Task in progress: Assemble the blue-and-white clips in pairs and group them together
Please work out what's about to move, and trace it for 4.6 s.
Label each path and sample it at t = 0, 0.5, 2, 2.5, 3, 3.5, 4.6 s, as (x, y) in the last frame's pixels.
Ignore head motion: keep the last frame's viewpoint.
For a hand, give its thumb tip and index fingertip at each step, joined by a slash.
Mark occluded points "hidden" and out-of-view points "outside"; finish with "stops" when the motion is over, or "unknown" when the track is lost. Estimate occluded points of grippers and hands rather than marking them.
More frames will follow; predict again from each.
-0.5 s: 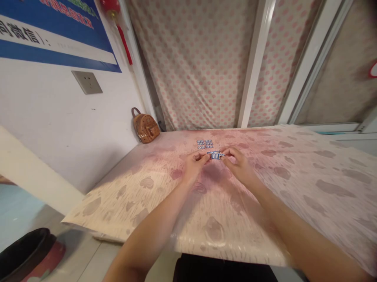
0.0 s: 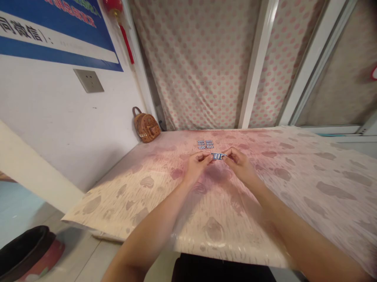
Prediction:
blue-and-white clip: (218, 157) (230, 149) (228, 150) (224, 151) (223, 152) (227, 149) (220, 157)
left hand: (214, 156)/(214, 156) (212, 154)/(211, 155) (206, 151)/(203, 153) (210, 152)/(210, 154) (211, 154)/(212, 153) (209, 151)/(209, 154) (218, 157)/(217, 158)
right hand: (222, 156)/(226, 160) (231, 149)/(234, 154) (230, 152)/(232, 153) (227, 155)/(230, 155) (226, 155)/(229, 156) (230, 151)/(234, 156) (223, 157)/(225, 159)

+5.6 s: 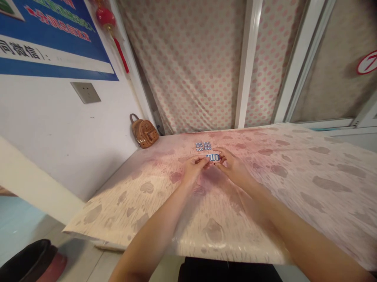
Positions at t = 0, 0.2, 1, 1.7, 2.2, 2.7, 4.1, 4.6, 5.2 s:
blue-and-white clip: (214, 157) (214, 158) (215, 160) (216, 160) (203, 159) (202, 155) hidden hidden hidden
blue-and-white clip: (213, 157) (213, 158) (214, 160) (215, 160) (203, 159) (202, 155) hidden hidden hidden
pile of blue-and-white clips: (203, 146) (203, 146) (203, 146) (203, 146) (203, 146) (203, 146) (208, 155) (206, 163) (209, 160)
left hand: (211, 157)/(210, 159) (211, 157)/(211, 160) (213, 160)/(212, 162) (211, 159)/(210, 161) (199, 159)/(198, 160) (199, 146)/(198, 145) (212, 176)/(209, 166) (207, 146)/(203, 143) (217, 173)/(216, 163)
right hand: (216, 163)/(213, 152) (218, 162)/(211, 156) (216, 163)/(210, 158) (216, 164)/(212, 160) (228, 161)/(225, 161) (246, 161)/(244, 167) (243, 169)/(243, 173) (242, 171)/(243, 179) (240, 174)/(238, 179)

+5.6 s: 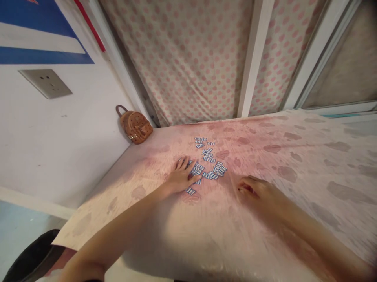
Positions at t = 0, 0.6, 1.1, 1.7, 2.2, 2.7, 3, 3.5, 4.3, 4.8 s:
pile of blue-and-white clips: (204, 166) (205, 168) (208, 165) (203, 164) (207, 170) (210, 173) (212, 176) (208, 177) (209, 183) (210, 184)
left hand: (201, 176)/(196, 160) (213, 145)/(208, 140) (208, 174)/(203, 159) (220, 188)/(218, 170) (231, 193)/(229, 175) (217, 208)/(213, 185) (212, 200)/(207, 182) (202, 201)/(199, 185) (202, 158)/(196, 150) (207, 181)/(199, 165)

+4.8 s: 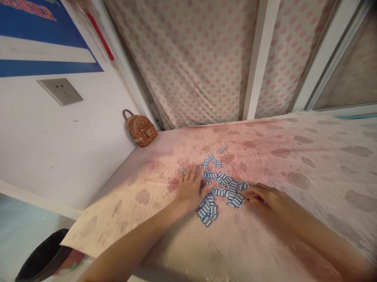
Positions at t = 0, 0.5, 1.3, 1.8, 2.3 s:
left hand: (212, 186)/(203, 169) (223, 168)/(219, 154) (214, 175)/(212, 161) (227, 186)/(222, 168) (221, 203)/(216, 180)

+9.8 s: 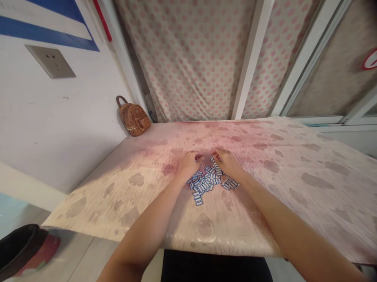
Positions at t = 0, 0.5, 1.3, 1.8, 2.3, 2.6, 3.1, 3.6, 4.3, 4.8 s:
blue-and-white clip: (213, 161) (209, 157) (202, 152) (209, 154) (211, 154) (210, 151) (211, 152) (211, 154) (205, 150) (210, 154)
blue-and-white clip: hidden hidden (209, 161) (212, 156) (212, 154) (213, 153) (213, 152) (213, 154) (205, 150) (210, 154)
blue-and-white clip: hidden hidden hidden hidden hidden hidden hidden hidden (216, 165) (213, 156)
left hand: (202, 158)/(204, 156) (204, 156)/(206, 156) (198, 153)/(200, 152) (209, 153)/(210, 154) (210, 153)/(211, 153) (208, 151)/(209, 152) (209, 151)/(211, 151) (209, 152)/(210, 153) (201, 149)/(201, 151) (208, 153)/(209, 154)
right hand: (216, 158)/(212, 157) (215, 156)/(212, 154) (213, 164)/(210, 166) (216, 156)/(218, 159) (217, 154)/(218, 157) (216, 154)/(218, 155) (216, 153)/(219, 153) (218, 153)/(217, 155) (219, 170)/(223, 171) (218, 159)/(219, 165)

